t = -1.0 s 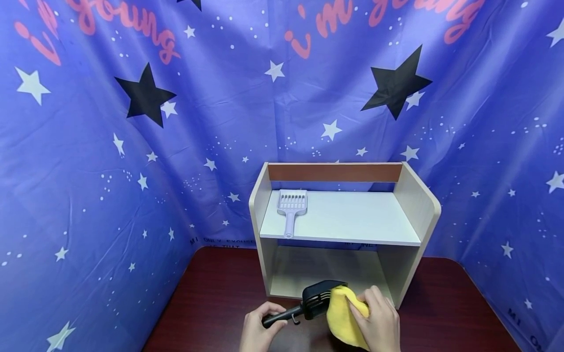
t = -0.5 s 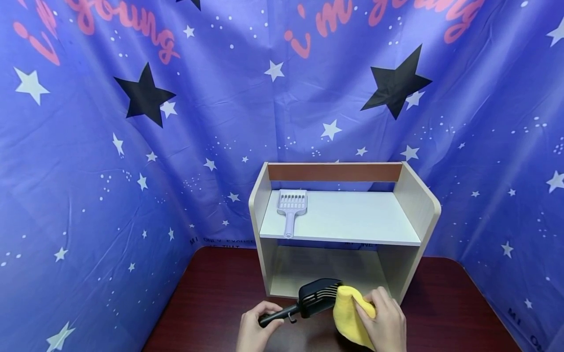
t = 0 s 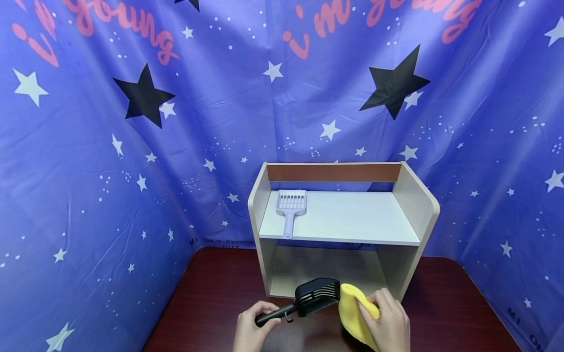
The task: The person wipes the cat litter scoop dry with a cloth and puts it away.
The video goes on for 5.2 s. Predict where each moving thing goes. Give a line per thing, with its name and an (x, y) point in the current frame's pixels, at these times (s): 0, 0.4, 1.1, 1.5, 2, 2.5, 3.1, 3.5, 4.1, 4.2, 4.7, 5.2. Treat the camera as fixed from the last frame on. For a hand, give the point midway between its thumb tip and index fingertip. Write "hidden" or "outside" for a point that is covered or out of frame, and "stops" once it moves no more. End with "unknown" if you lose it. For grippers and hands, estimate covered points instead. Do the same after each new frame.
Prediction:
yellow cloth: (357, 315) (354, 318) (351, 323) (350, 326) (346, 328) (342, 331) (334, 333) (328, 334) (323, 334) (323, 333) (328, 331) (337, 329)
right hand: (369, 305) (370, 306) (363, 312) (361, 314) (358, 316) (353, 320) (344, 322) (338, 322) (335, 320) (335, 320) (342, 316) (350, 310)

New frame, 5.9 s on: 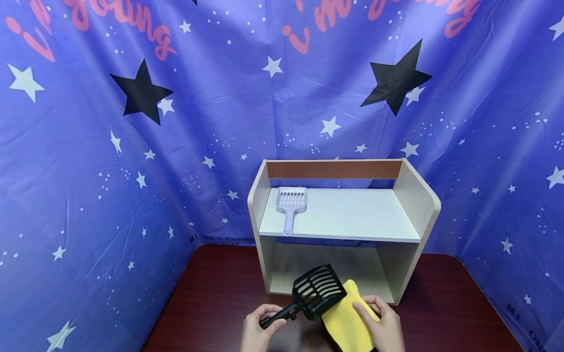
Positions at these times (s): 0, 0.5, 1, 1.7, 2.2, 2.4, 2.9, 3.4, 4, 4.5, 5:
yellow cloth: (347, 320) (349, 318) (334, 326) (330, 329) (332, 329) (334, 329) (340, 327) (346, 326) (352, 323) (357, 323) (359, 324)
right hand: (361, 305) (365, 305) (346, 317) (341, 315) (344, 314) (347, 314) (354, 312) (359, 311) (366, 309) (371, 310) (373, 312)

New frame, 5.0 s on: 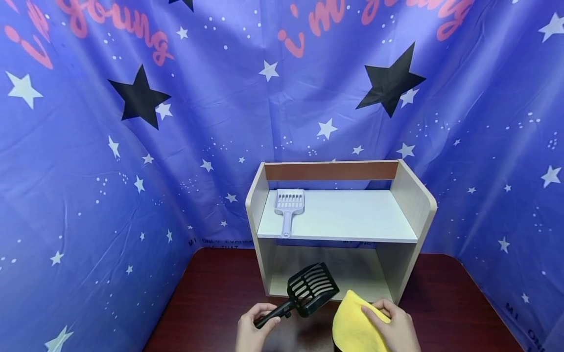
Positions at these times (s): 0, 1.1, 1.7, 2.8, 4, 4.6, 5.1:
black litter scoop: (302, 294) (305, 288) (308, 281) (320, 237) (330, 221) (329, 217) (328, 211)
yellow cloth: (358, 325) (360, 326) (360, 327) (361, 328) (362, 327) (365, 327) (371, 329)
left hand: (281, 316) (283, 310) (287, 303) (303, 271) (328, 250) (332, 247) (332, 239)
right hand: (371, 312) (373, 314) (373, 315) (375, 321) (377, 323) (380, 324) (386, 327)

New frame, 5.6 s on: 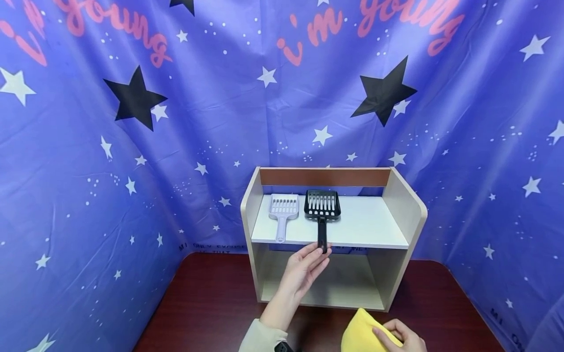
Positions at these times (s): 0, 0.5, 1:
left hand: (326, 248) (313, 259) unknown

